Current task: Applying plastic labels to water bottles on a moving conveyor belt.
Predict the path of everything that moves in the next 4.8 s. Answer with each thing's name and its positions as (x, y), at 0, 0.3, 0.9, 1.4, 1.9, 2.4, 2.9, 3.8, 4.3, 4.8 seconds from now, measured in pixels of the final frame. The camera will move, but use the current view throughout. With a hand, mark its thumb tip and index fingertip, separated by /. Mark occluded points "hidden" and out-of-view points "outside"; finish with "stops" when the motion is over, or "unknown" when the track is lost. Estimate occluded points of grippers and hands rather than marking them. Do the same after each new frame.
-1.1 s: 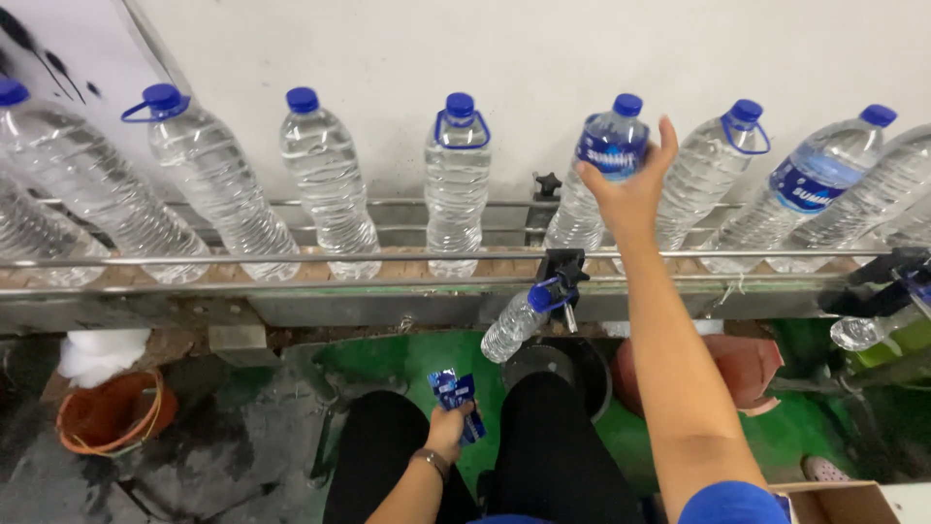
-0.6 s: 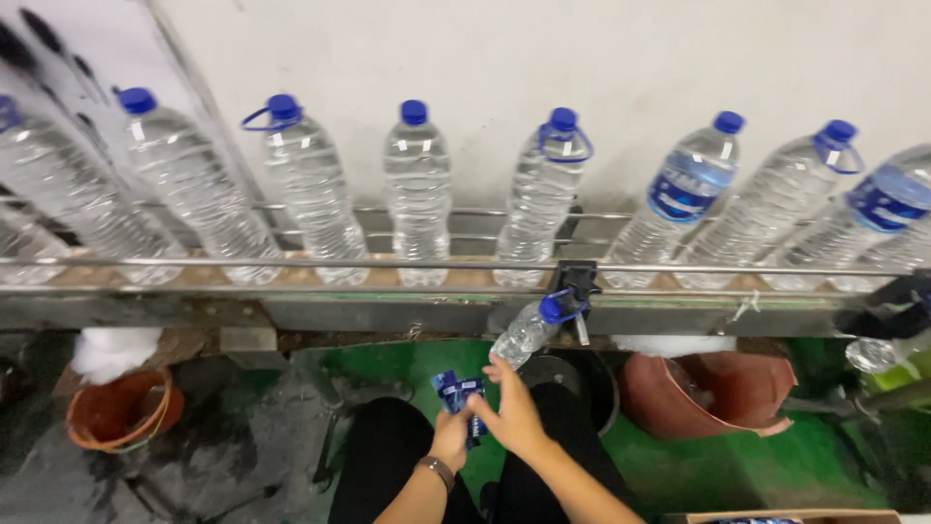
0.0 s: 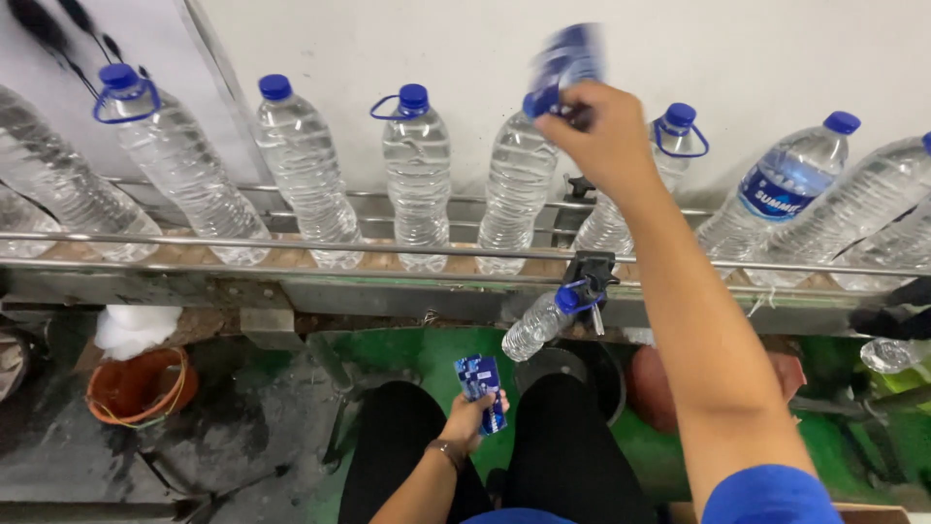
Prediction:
blue plastic sleeve label: (564, 70) (571, 134) (658, 168) (745, 175) (745, 175) (745, 175) (745, 175) hidden hidden hidden
blue plastic sleeve label: hidden hidden hidden (498, 382) (585, 84) (650, 157) (698, 177) (842, 193) stops
blue plastic sleeve label: hidden hidden hidden hidden hidden hidden hidden (495, 375) (659, 122) (741, 183)
left hand: (495, 394)/(497, 388) (490, 389)/(488, 387) (494, 393)/(489, 389) (482, 377)/(483, 386) (497, 392)/(498, 385) (496, 393)/(493, 388) (501, 402)/(497, 394) (495, 385)/(498, 386) (505, 400)/(499, 397) (507, 400)/(503, 394)
right hand: (539, 120)/(547, 120) (545, 163)/(606, 98) (609, 193)/(691, 153) (493, 386)/(491, 388) (558, 114)/(582, 88) (598, 168)/(692, 118) (646, 197)/(741, 155) (505, 394)/(498, 394) (607, 147)/(648, 91) (621, 228)/(720, 202)

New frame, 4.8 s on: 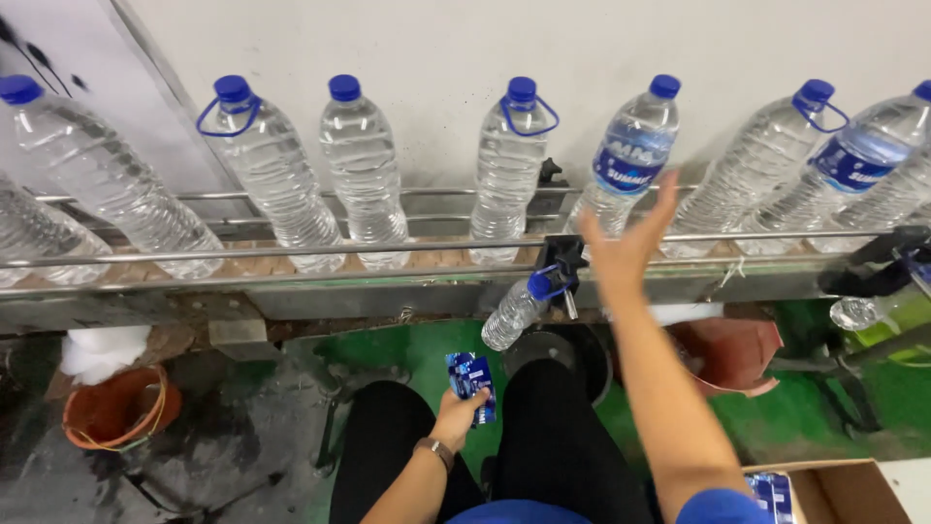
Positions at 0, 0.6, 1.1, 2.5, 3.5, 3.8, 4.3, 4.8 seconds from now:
blue plastic sleeve label: hidden (468, 308) (503, 105) (789, 163) (789, 163) (789, 163) hidden hidden
blue plastic sleeve label: hidden hidden hidden (443, 83) (577, 161) stops
blue plastic sleeve label: hidden hidden hidden (468, 383) (476, 376) (472, 178) (500, 131) (561, 153)
left hand: (489, 389)/(484, 383) (474, 369)/(476, 384) (478, 386)/(477, 384) (464, 373)/(483, 373) (469, 375)/(487, 378) (470, 368)/(495, 375) (473, 373)/(483, 373) (471, 385)/(480, 378)
right hand: (581, 209)/(675, 176) (470, 342)/(473, 338) (494, 130)/(518, 76) (452, 102)/(465, 83) (475, 361)/(493, 371) (456, 219)/(459, 221) (463, 152)/(531, 83) (637, 336)/(665, 318)

